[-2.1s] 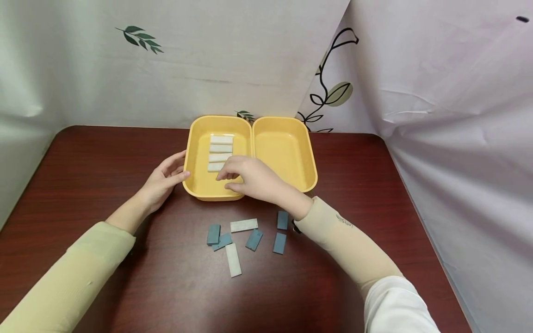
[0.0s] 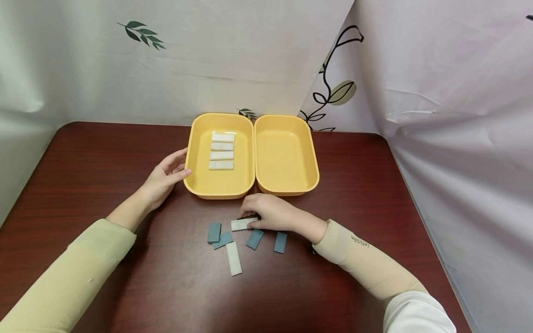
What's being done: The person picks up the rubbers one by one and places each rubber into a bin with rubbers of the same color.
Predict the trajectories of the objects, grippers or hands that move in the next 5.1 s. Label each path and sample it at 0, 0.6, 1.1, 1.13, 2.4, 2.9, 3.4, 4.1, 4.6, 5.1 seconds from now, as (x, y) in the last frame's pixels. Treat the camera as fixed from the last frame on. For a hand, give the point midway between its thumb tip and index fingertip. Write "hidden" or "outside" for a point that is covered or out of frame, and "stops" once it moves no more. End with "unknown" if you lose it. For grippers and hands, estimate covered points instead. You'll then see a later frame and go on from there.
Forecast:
white rectangular rubber: (244, 224) (244, 224) (244, 224) (244, 224) (245, 226) (245, 224) (243, 225) (241, 223) (239, 217) (232, 207)
right hand: (238, 225) (238, 226) (238, 227) (238, 227) (238, 227) (238, 226) (237, 226) (234, 224) (233, 219) (225, 209)

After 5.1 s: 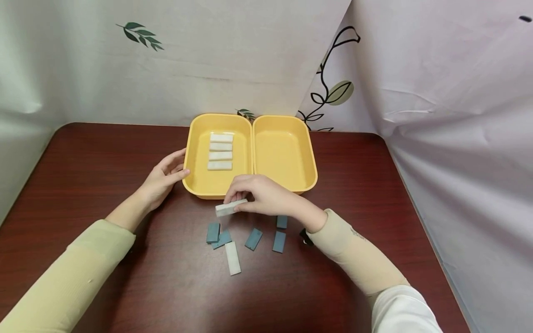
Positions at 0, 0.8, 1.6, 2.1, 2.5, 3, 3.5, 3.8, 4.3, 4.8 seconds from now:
white rectangular rubber: (231, 207) (220, 190) (220, 176) stops
right hand: (224, 209) (214, 189) (213, 174) stops

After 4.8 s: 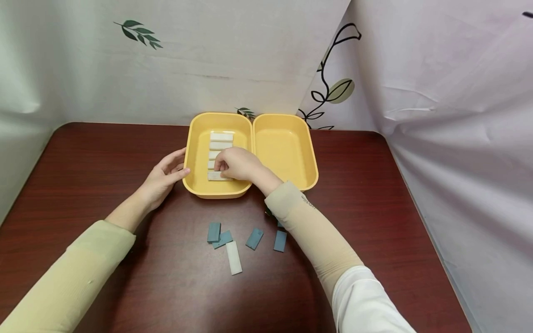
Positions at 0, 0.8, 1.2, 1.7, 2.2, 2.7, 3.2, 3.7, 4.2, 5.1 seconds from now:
right hand: (214, 173) (214, 174) (214, 175) (213, 175) (213, 175) (213, 174) (209, 165) (211, 158) (209, 175) (212, 219)

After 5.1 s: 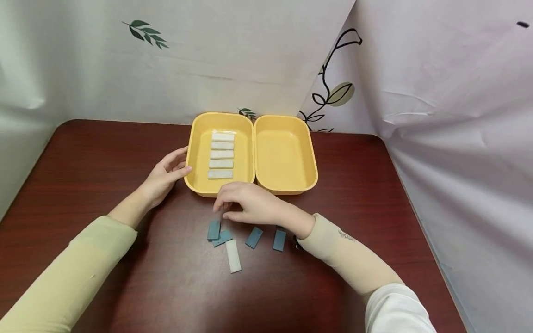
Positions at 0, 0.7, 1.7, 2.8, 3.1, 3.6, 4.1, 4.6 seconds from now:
right hand: (213, 216) (219, 239) (223, 255) (224, 258) (225, 259) (229, 260) stops

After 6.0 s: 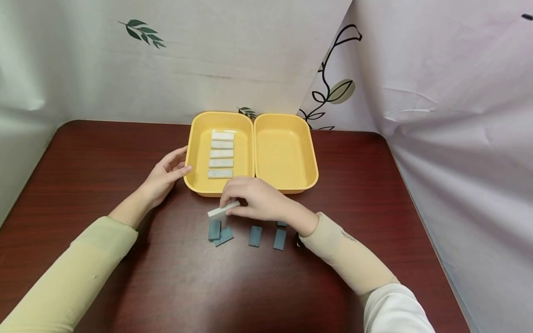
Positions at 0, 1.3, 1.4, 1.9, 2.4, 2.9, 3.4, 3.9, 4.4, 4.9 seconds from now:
white rectangular rubber: (224, 210) (219, 178) (219, 178) (221, 181) stops
right hand: (218, 212) (213, 178) (214, 177) (215, 179) (214, 181) stops

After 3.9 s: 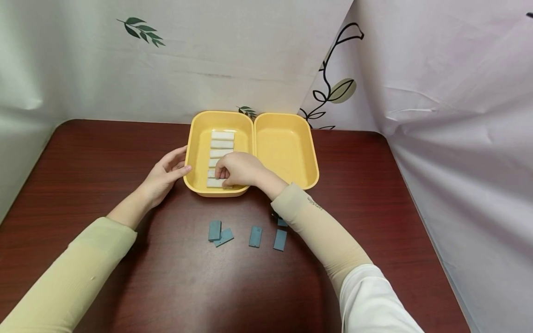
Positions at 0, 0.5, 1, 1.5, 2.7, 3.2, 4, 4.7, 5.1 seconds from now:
right hand: (215, 183) (216, 184) (216, 184) (213, 177) (246, 153) (276, 147) (309, 143) (311, 154) (308, 158)

